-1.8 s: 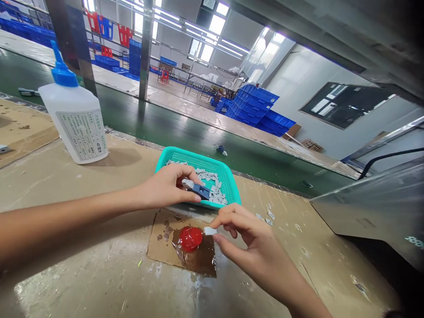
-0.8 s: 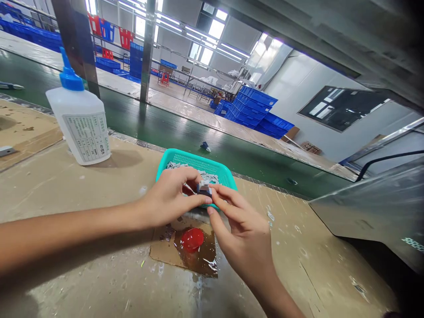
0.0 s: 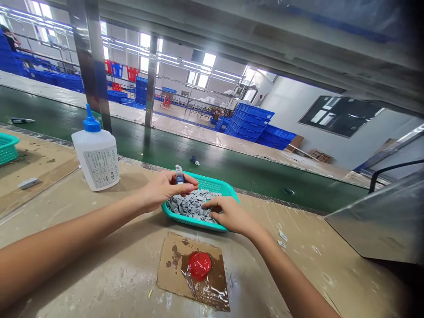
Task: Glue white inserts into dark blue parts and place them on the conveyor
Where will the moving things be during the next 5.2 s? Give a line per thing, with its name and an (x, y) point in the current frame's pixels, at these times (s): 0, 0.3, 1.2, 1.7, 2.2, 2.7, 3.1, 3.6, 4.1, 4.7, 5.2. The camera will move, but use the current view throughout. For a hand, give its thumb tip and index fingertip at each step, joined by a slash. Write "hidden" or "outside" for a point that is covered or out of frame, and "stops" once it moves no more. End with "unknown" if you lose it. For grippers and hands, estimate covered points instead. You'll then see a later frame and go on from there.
dark blue part with white tip: (180, 177) (176, 167) (62, 129) stops
dark blue part with white tip: (195, 161) (195, 161) (184, 152) (186, 178) (181, 188) (185, 206) (183, 206) (187, 214) (201, 232) (203, 228) (186, 191)
small white insert: hidden (213, 201) (254, 223) (248, 231) (248, 230) (206, 256) (203, 255) (209, 253) (225, 233) (211, 218) hidden
left hand: (196, 185)/(196, 183) (185, 160)/(189, 169) (181, 155)/(182, 155) (181, 172)/(182, 166) (185, 184)/(188, 176) (196, 201)/(198, 196) (196, 205)/(200, 200) (199, 214)/(197, 204) (208, 236)/(197, 224) (214, 229)/(207, 221) (190, 181)/(198, 186)
right hand: (213, 211)/(202, 207) (215, 201)/(210, 200) (252, 223)/(250, 222) (249, 231)/(249, 230) (247, 233)/(248, 229) (207, 259)/(206, 256) (205, 259)/(204, 257) (208, 255)/(208, 253) (224, 242)/(223, 235) (215, 240)/(207, 214) (223, 210)/(215, 193)

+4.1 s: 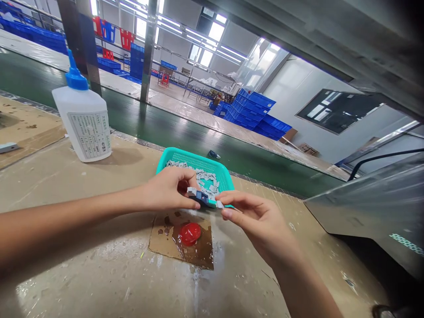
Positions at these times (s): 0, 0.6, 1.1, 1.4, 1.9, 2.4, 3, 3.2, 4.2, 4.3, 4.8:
dark blue part with white tip: (200, 196) (203, 190) (186, 153) (181, 132) (170, 119) (138, 128) (138, 128) (138, 128) (138, 128) (138, 128) hidden
dark blue part with white tip: (214, 155) (214, 155) (214, 155) (214, 155) (214, 155) (183, 136) (193, 142) (185, 155) (188, 165) (189, 167) (198, 191)
small white insert: (219, 204) (207, 190) hidden hidden hidden hidden hidden hidden hidden hidden hidden
small white insert: hidden hidden hidden hidden (233, 175) (248, 198) (236, 211) (204, 226) (197, 224) (199, 223) (214, 217)
left hand: (202, 207)/(192, 196) (210, 200)/(203, 192) (188, 154)/(196, 160) (178, 141)/(182, 152) (171, 125)/(167, 132) (180, 141)/(178, 139) (181, 151)/(183, 143) (186, 161)/(190, 152) (193, 174)/(197, 169) (194, 176)/(196, 171) (201, 202)/(196, 191)
right hand: (218, 212)/(218, 206) (209, 210)/(204, 187) (219, 185)/(213, 169) (205, 182)/(202, 184) (230, 176)/(232, 176) (246, 199)/(244, 199) (234, 212)/(231, 208) (207, 228)/(206, 223) (198, 224)/(198, 223) (200, 223)/(199, 221) (214, 218)/(211, 213)

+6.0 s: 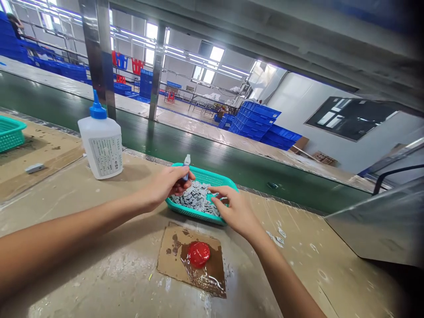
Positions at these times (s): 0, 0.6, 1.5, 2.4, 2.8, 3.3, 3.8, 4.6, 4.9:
dark blue part with white tip: (186, 170) (182, 152) hidden (137, 142) stops
dark blue part with white tip: (273, 185) (273, 185) (273, 185) (271, 172) (274, 164) (200, 202) (197, 202) (207, 198) (209, 214)
small white insert: hidden (222, 196) (252, 209) (258, 225) (260, 226) (208, 247) (206, 246) (219, 241) (232, 212)
left hand: (191, 168)/(194, 180) (184, 156)/(185, 157) (160, 159)/(165, 150) (253, 170)/(251, 171) (224, 171)/(228, 158) (194, 208)/(199, 200) (191, 208)/(198, 203) (205, 203)/(205, 196) (210, 228)/(208, 214)
right hand: (213, 198)/(206, 188) (223, 198)/(220, 197) (255, 212)/(251, 212) (260, 227)/(255, 230) (263, 229)/(256, 228) (216, 248)/(210, 250) (216, 247)/(208, 249) (225, 239)/(222, 239) (233, 216)/(232, 214)

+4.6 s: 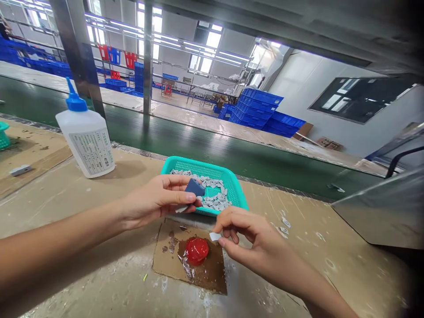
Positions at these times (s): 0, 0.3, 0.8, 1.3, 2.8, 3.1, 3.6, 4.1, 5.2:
dark blue part with white tip: (193, 190) (200, 209) (191, 209) (188, 215) hidden (207, 82) (174, 133) (142, 131) (142, 131)
small white insert: (215, 236) (228, 204) (223, 204) (198, 214) hidden hidden hidden hidden hidden
small white insert: hidden hidden hidden hidden hidden hidden hidden (229, 189) (253, 213)
left hand: (198, 197)/(199, 189) (204, 223)/(203, 208) (201, 220)/(200, 209) (201, 222)/(196, 218) (181, 168)/(185, 164) (177, 136)/(179, 135) (163, 146)/(167, 134) (147, 131)/(147, 129) (149, 139)/(146, 126)
right hand: (223, 234)/(219, 234) (229, 209)/(228, 207) (224, 208)/(225, 208) (206, 220)/(194, 215) (225, 203)/(210, 196) (223, 201)/(208, 199) (228, 189)/(220, 189) (230, 188)/(230, 188) (251, 212)/(250, 214)

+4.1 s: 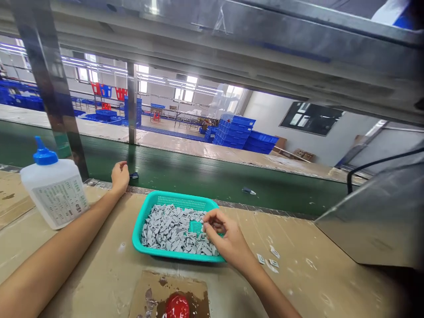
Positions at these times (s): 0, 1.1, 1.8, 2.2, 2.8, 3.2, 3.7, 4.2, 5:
dark blue part with white tip: (248, 191) (248, 191) (248, 191) (203, 188) (161, 211) (166, 210) (186, 212) (183, 220) (197, 220)
small white insert: (205, 225) (230, 250) (242, 252) (241, 249) (176, 299) (176, 301) (178, 302) (216, 239) (210, 223)
left hand: (126, 165)/(127, 162) (129, 173)/(126, 160) (216, 190)/(221, 184) (215, 178)/(213, 175) (180, 197)/(184, 190) (178, 206)/(184, 201) (189, 215)/(194, 208) (193, 216)/(196, 212) (202, 236)/(202, 233)
right hand: (205, 224)/(205, 224) (226, 250)/(228, 251) (244, 255)/(240, 253) (244, 257)/(241, 252) (185, 293)/(176, 303) (184, 294)/(173, 304) (188, 296)/(175, 306) (219, 245)/(217, 237) (214, 227)/(212, 224)

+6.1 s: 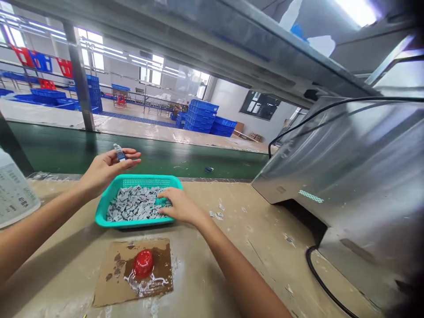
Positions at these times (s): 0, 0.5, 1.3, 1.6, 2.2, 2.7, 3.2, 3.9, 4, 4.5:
dark blue part with white tip: (120, 154) (110, 161) (99, 159) stops
dark blue part with white tip: (209, 169) (209, 169) (209, 169) (194, 169) (77, 210) (95, 213) (112, 223) (78, 214) (77, 213) (81, 212)
small white insert: hidden hidden (216, 210) (214, 209) (190, 218) (145, 222) (144, 230) (167, 254) (167, 254) (166, 250)
left hand: (137, 158)/(136, 152) (123, 166)/(119, 162) (184, 167)/(187, 159) (191, 170)/(188, 169) (130, 188)/(133, 183) (146, 220)/(139, 217) (151, 237)/(143, 231) (134, 210)/(147, 197) (135, 208)/(146, 197) (135, 209)/(144, 200)
right hand: (159, 209)/(155, 201) (159, 205)/(154, 196) (215, 208)/(216, 211) (215, 209)/(218, 213) (190, 222)/(190, 217) (150, 222)/(137, 219) (155, 233)/(139, 235) (174, 252)/(168, 256) (173, 252)/(167, 256) (174, 248)/(167, 253)

